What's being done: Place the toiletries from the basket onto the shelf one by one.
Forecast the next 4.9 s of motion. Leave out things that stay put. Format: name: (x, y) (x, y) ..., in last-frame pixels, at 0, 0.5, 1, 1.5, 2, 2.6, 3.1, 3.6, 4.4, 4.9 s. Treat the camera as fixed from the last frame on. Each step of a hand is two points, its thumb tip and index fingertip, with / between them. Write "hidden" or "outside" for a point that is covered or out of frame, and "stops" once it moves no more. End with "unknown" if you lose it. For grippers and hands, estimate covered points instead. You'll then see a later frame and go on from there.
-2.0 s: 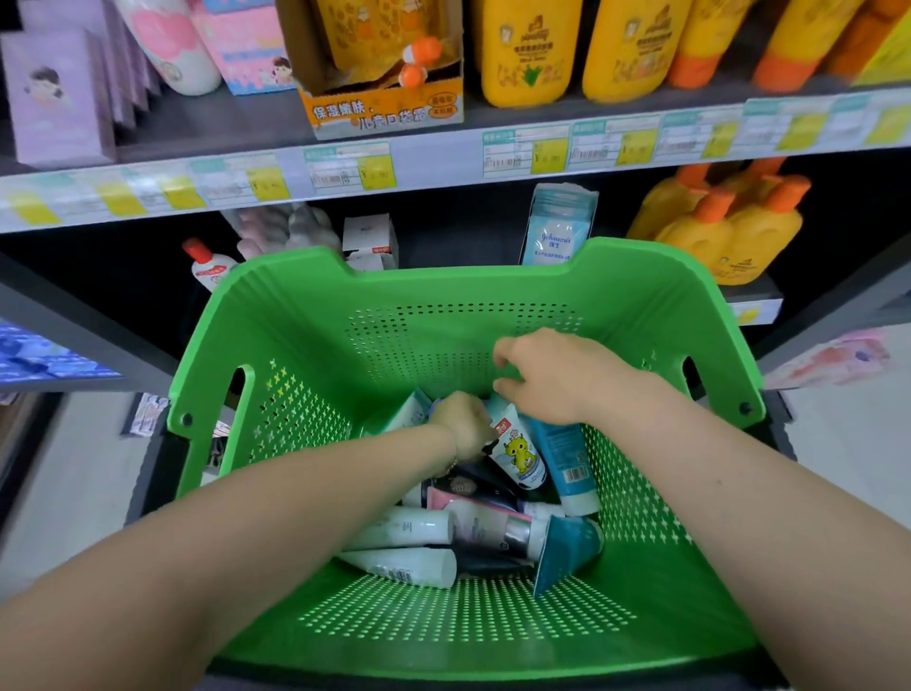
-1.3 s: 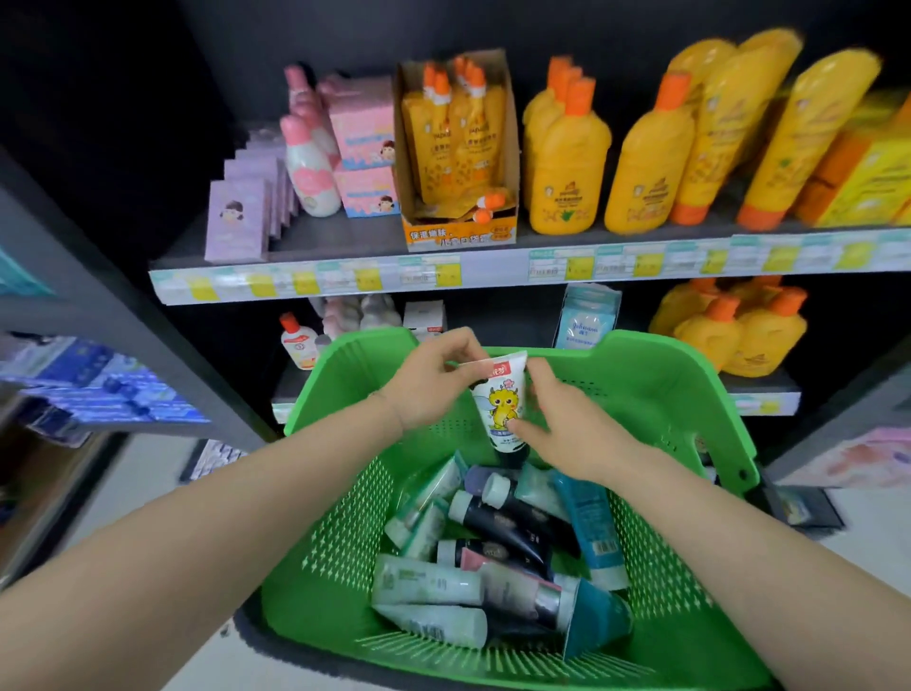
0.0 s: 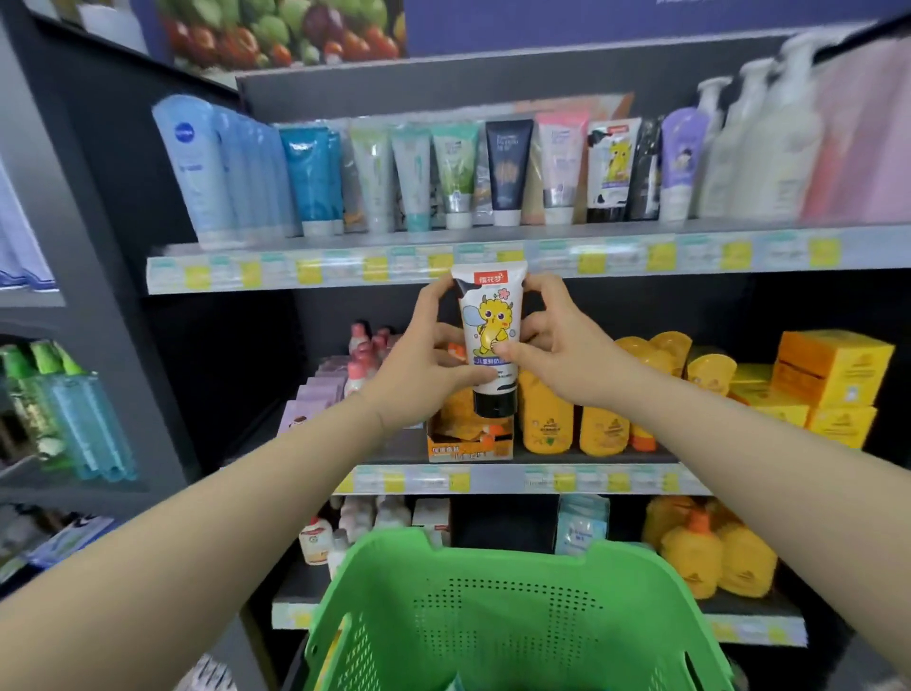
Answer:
white tube with yellow cartoon cow and black cap: (491, 336) (493, 266) (560, 228) (667, 156) (662, 120) (630, 157) (623, 167) stops
left hand: (495, 370)/(459, 273) (497, 296)/(461, 201) (568, 257)/(534, 156) (674, 181)/(638, 84) (668, 144)/(639, 59) (635, 171)/(617, 111) (627, 178)/(604, 127) (622, 180)/(589, 136) (617, 183)/(611, 174) (522, 301)/(510, 280)
right hand: (495, 342)/(510, 281) (498, 268)/(513, 208) (564, 231)/(578, 189) (668, 159)/(681, 117) (668, 116)/(686, 102) (628, 162)/(646, 151) (619, 173)/(646, 163) (617, 172)/(644, 169) (626, 180)/(613, 158) (538, 299)/(538, 286)

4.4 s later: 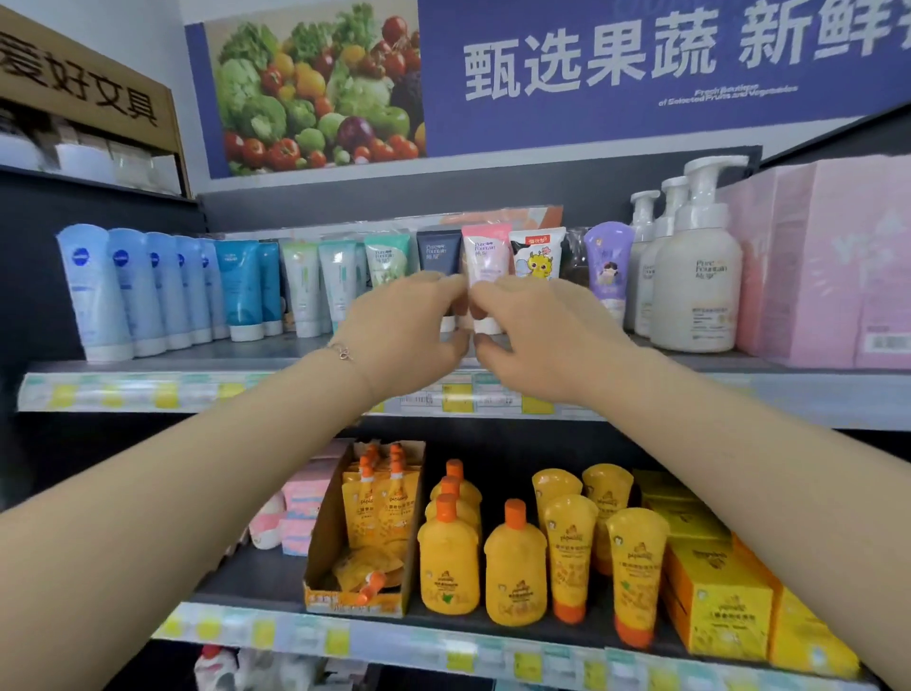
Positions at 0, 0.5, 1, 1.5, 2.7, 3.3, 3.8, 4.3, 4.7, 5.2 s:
pale tube with teal cap: hidden hidden outside outside outside outside outside outside (316, 569) (289, 442)
left hand: (471, 320)/(464, 311) (347, 455)/(344, 426) (279, 621)/(288, 589) outside outside outside outside (334, 669)/(339, 613) (338, 586)/(343, 531) (317, 451)/(320, 411)
right hand: (470, 322)/(463, 295) (350, 460)/(365, 439) (292, 608)/(310, 583) outside outside outside outside outside/(354, 632) (351, 572)/(350, 524) (327, 443)/(355, 415)

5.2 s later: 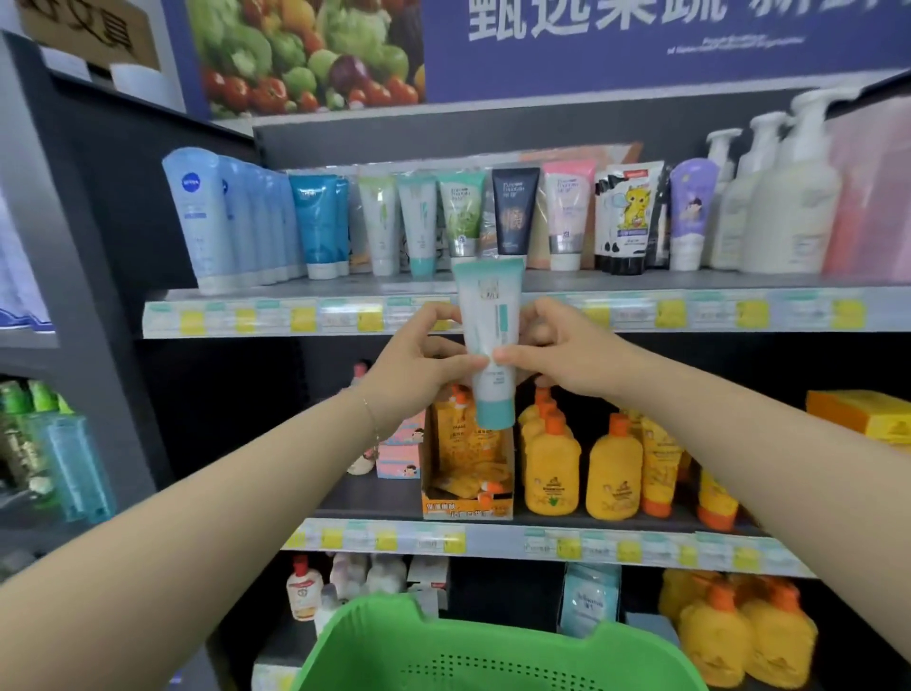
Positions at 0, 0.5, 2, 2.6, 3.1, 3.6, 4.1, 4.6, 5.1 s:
pale tube with teal cap: (491, 341) (471, 285) (401, 218) (412, 224) stops
left hand: (484, 359)/(477, 324) (462, 300)/(455, 267) (407, 228)/(391, 206) (413, 232)/(400, 213) (416, 240)/(398, 223) (379, 232)/(379, 224) (412, 335)/(408, 330) (473, 537)/(466, 527) outside
right hand: (493, 351)/(505, 330) (473, 293)/(491, 273) (408, 223)/(413, 220) (418, 228)/(424, 224) (416, 228)/(430, 216) (387, 216)/(388, 206) (420, 334)/(427, 328) (486, 545)/(501, 539) (500, 679)/(509, 669)

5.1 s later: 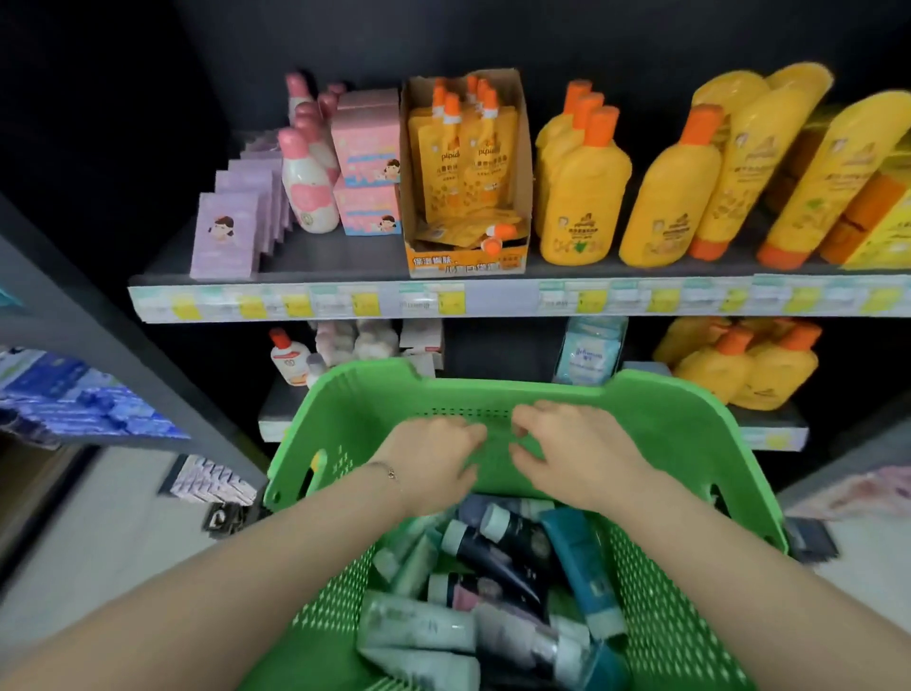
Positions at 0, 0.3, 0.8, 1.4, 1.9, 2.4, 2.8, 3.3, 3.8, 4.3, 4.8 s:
navy tube with white cap: (521, 537) (521, 537) (521, 537) (524, 534) (489, 541) (481, 476) (481, 395) (474, 209) outside outside outside
left hand: (478, 457)/(477, 440) (472, 514)/(473, 493) (505, 541)/(510, 497) (500, 547)/(502, 505) (479, 517)/(471, 491) (483, 428)/(455, 446) (453, 367)/(459, 374) (465, 260)/(478, 236) (436, 83)/(423, 42) outside outside
right hand: (507, 433)/(515, 423) (513, 473)/(524, 457) (516, 480)/(531, 465) (519, 474)/(531, 457) (519, 472)/(526, 451) (511, 528)/(505, 463) (536, 417)/(527, 379) (529, 153)/(447, 131) outside outside outside

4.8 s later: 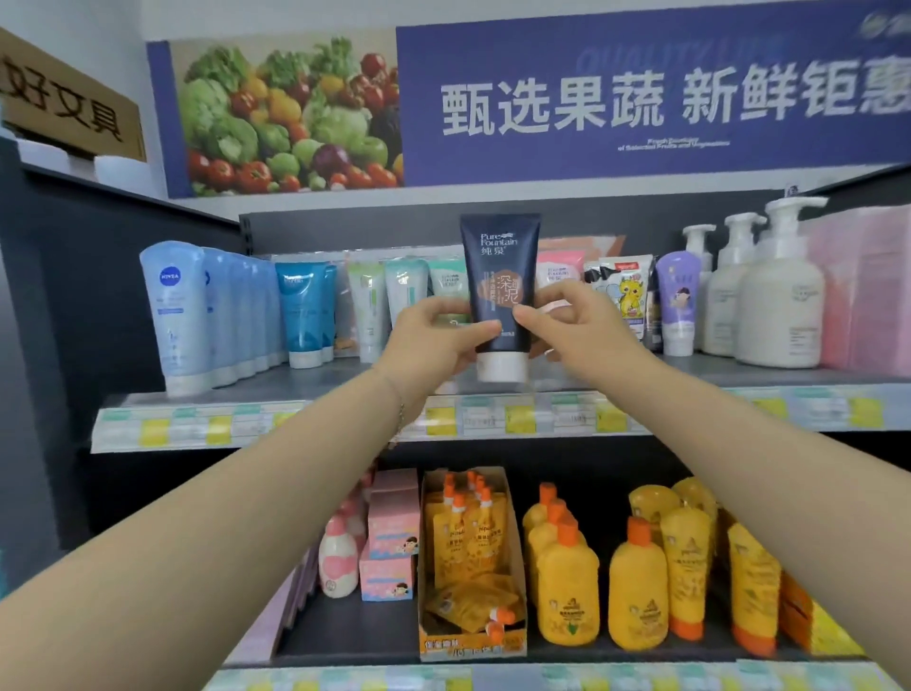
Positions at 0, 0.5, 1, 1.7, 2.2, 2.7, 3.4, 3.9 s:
navy tube with white cap: (501, 296) (520, 271) (511, 301) (509, 307) stops
left hand: (498, 324)/(481, 308) (520, 298)/(494, 273) (497, 303)/(494, 304) (497, 305)/(494, 304) (498, 304)/(487, 299) (490, 307)/(479, 302) (506, 506)/(498, 480) outside
right hand: (515, 305)/(526, 302) (524, 270)/(532, 287) (513, 298)/(515, 296) (510, 307)/(515, 302) (512, 304)/(522, 302) (501, 300)/(512, 294) (565, 523)/(569, 516) outside

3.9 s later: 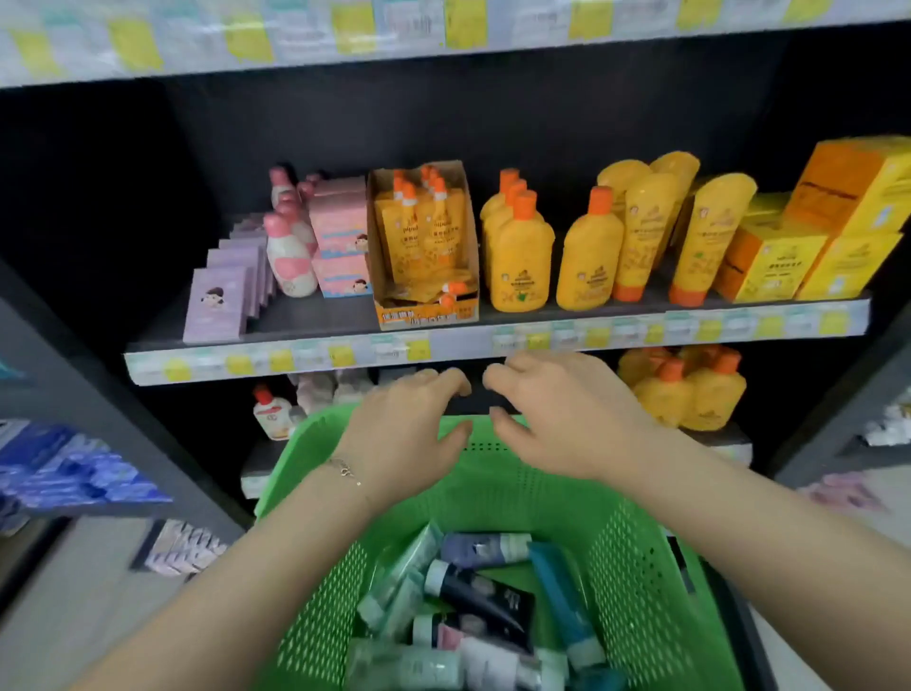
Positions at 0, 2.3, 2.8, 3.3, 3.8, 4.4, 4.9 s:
white tube with light green top: (404, 665) (432, 659) (455, 551) (442, 433) (395, 353) (268, 94) outside
left hand: (475, 417)/(471, 387) (402, 663)/(419, 628) (454, 557)/(448, 531) (465, 420)/(438, 410) (421, 377)/(422, 326) (381, 212)/(370, 161) (321, 71)/(292, 33)
right hand: (485, 400)/(490, 384) (481, 543)/(487, 530) (484, 553)/(480, 534) (466, 460)/(472, 440) (428, 381)/(430, 357) (376, 213)/(380, 181) (324, 76)/(337, 25)

